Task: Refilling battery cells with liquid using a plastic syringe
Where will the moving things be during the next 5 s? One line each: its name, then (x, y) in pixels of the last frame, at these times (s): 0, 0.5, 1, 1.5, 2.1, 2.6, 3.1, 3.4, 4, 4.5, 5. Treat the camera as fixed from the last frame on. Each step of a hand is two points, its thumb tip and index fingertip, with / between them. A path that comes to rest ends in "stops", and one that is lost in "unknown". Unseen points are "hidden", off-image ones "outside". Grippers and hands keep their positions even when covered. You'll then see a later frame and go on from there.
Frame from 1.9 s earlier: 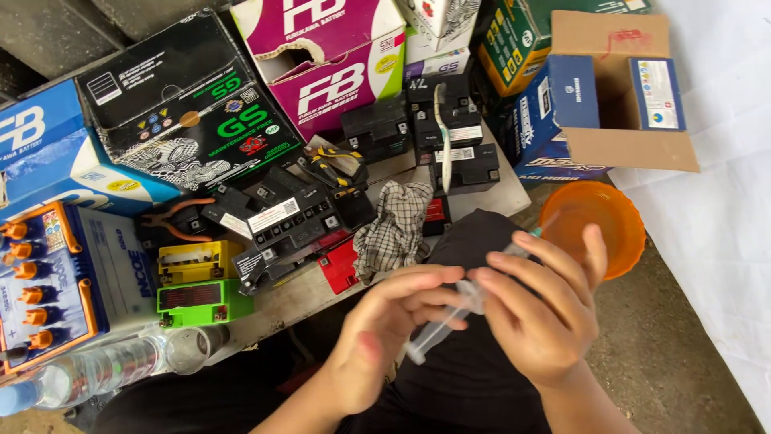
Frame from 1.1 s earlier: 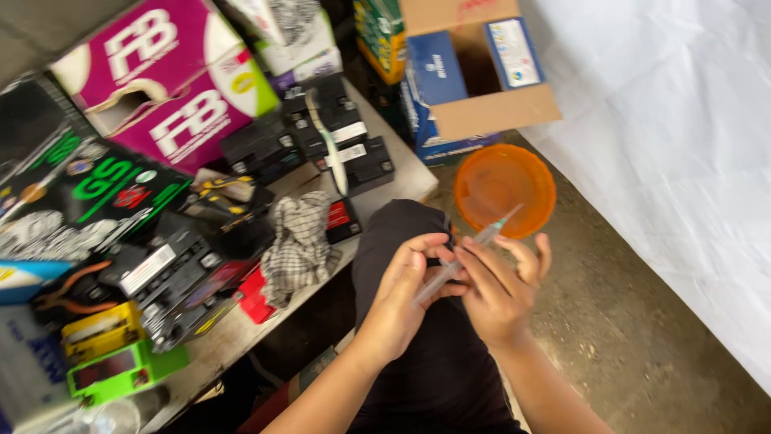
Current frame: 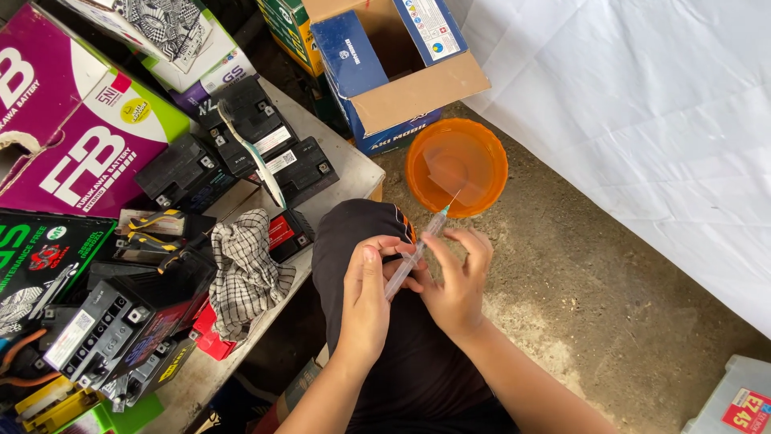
clear plastic syringe with needle: (414, 254) (417, 253) (433, 248) (444, 241) stops
left hand: (367, 249)/(398, 243) (383, 248)/(407, 243) (405, 241)/(430, 234) (438, 233)/(446, 229) (436, 237)/(442, 233) (439, 238)/(441, 233) (442, 241)/(439, 235) (444, 242)/(442, 234) (432, 233)/(443, 232) (425, 230)/(440, 228) (441, 241)/(435, 231)
right hand: (419, 257)/(425, 235) (402, 322)/(432, 247) (406, 295)/(436, 235) (410, 280)/(444, 223) (410, 277)/(437, 224) (412, 277)/(438, 226) (414, 276)/(437, 225) (416, 273)/(438, 222) (415, 270)/(438, 218) stops

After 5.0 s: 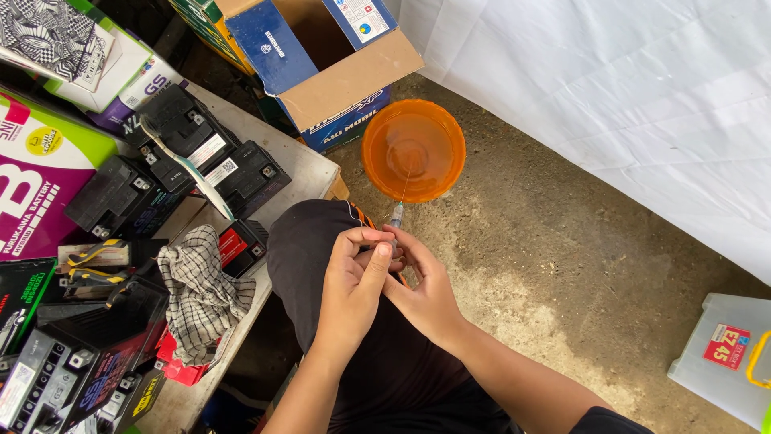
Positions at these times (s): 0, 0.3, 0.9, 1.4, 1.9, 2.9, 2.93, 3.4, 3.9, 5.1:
left hand: (388, 248)/(384, 237) (390, 248)/(382, 237) (389, 247)/(381, 240) (381, 245)/(383, 240) (391, 246)/(386, 240) (391, 247)/(385, 241) (391, 247)/(385, 241) (392, 247)/(386, 240) (392, 249)/(386, 242) (361, 336)/(350, 290)
right hand: (367, 275)/(383, 226) (367, 278)/(384, 228) (367, 278)/(384, 228) (365, 279)/(379, 227) (367, 276)/(378, 228) (371, 266)/(380, 228) (371, 266)/(380, 228) (375, 262)/(382, 231) (377, 259)/(382, 232) (384, 287)/(382, 252)

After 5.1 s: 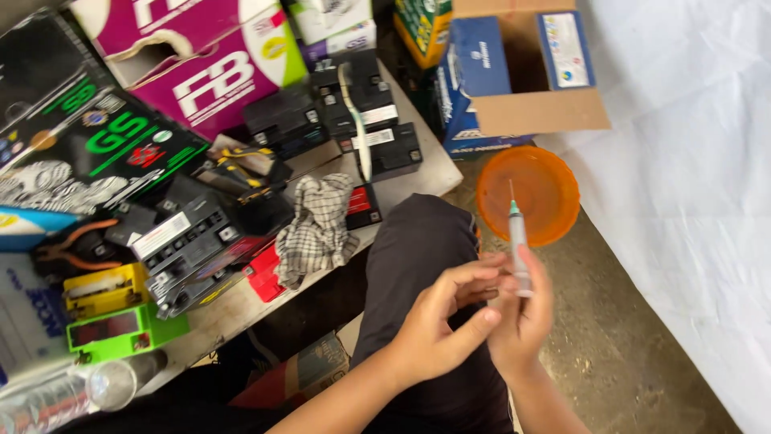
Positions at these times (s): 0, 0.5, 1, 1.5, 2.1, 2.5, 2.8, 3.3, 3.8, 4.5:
clear plastic syringe with needle: (519, 250) (435, 212) (104, 123) (99, 179) (103, 195) (98, 215) (105, 211) (110, 215) (109, 213) (119, 205)
left hand: (494, 319)/(494, 273) (336, 353)/(327, 329) (202, 282)/(113, 222) (224, 277)/(138, 217) (223, 278)/(151, 217) (223, 278)/(152, 218) (223, 277)/(152, 217) (217, 273)/(143, 216) stops
right hand: (505, 284)/(516, 251) (509, 239)/(485, 166) (89, 67)/(57, 34) (92, 145)/(82, 137) (92, 174)/(88, 161) (92, 207)/(72, 186) (105, 201)/(87, 174) (109, 203)/(100, 201) (109, 199)/(97, 201) (115, 179)/(104, 186)

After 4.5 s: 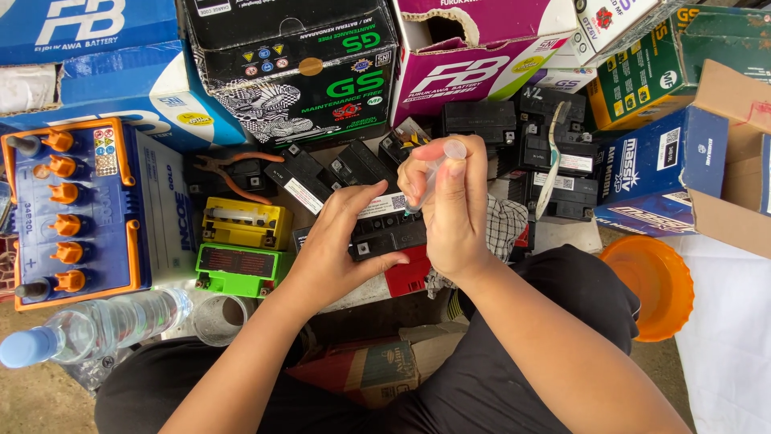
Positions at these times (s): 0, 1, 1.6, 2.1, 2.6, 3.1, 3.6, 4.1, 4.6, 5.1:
left hand: (402, 258)/(383, 183) (416, 216)/(415, 195) (412, 212)/(417, 190) (405, 215)/(416, 194) (400, 210)/(415, 190) (405, 215)/(416, 195) stops
right hand: (457, 161)/(421, 155) (429, 170)/(403, 162) (429, 162)/(409, 148) (431, 168)/(425, 148) (429, 169)/(427, 148) (429, 168)/(429, 155) (428, 166)/(431, 153) (429, 164)/(431, 146) (430, 162)/(432, 142) (430, 158)/(429, 138)

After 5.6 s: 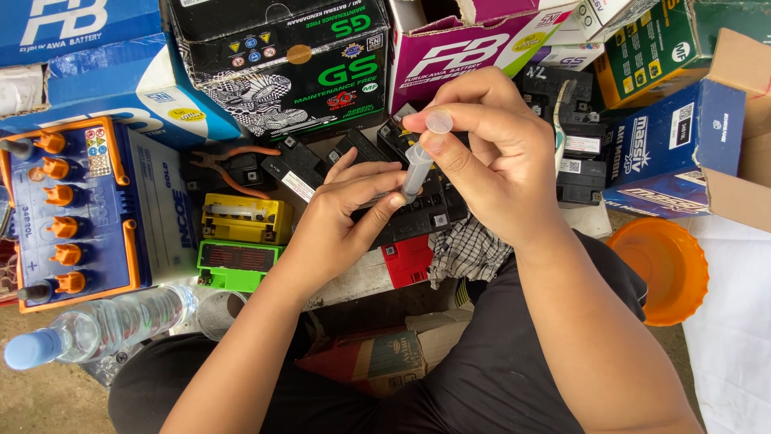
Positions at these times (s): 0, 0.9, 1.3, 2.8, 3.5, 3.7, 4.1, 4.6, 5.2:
clear plastic syringe with needle: (419, 162) (424, 159) (425, 157) (429, 151) (431, 149) (431, 149) (433, 151) (662, 114) outside
left hand: (403, 206)/(412, 183) (402, 203)/(413, 183) (402, 204)/(412, 184) (404, 206)/(413, 182) (403, 205)/(411, 183) (403, 205)/(411, 183) (399, 206)/(410, 183) (383, 187)/(383, 146) (330, 189)/(327, 157)
right hand: (423, 140)/(423, 122) (429, 132)/(425, 114) (431, 130)/(431, 112) (437, 118)/(437, 97) (439, 116)/(439, 98) (440, 117)/(441, 96) (416, 168)/(400, 126) (659, 125)/(644, 52) outside

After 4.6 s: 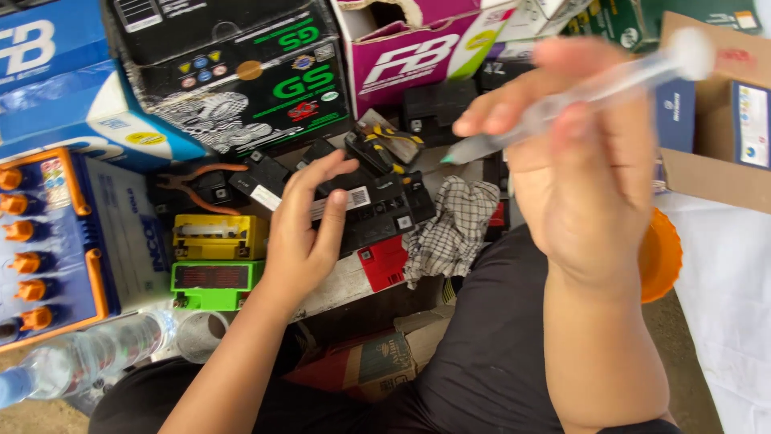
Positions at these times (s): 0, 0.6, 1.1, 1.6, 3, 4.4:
clear plastic syringe with needle: (572, 102) outside outside (399, 394) (273, 358) (292, 323)
left hand: (343, 195)/(338, 156) (293, 203)/(285, 172) (401, 304)/(406, 318) (336, 349)/(385, 348) (262, 338)/(282, 340) (279, 352)/(291, 329)
right hand: (571, 113)/(549, 44) outside/(753, 290) outside outside/(397, 428) (303, 386)/(285, 345) (329, 332)/(314, 306)

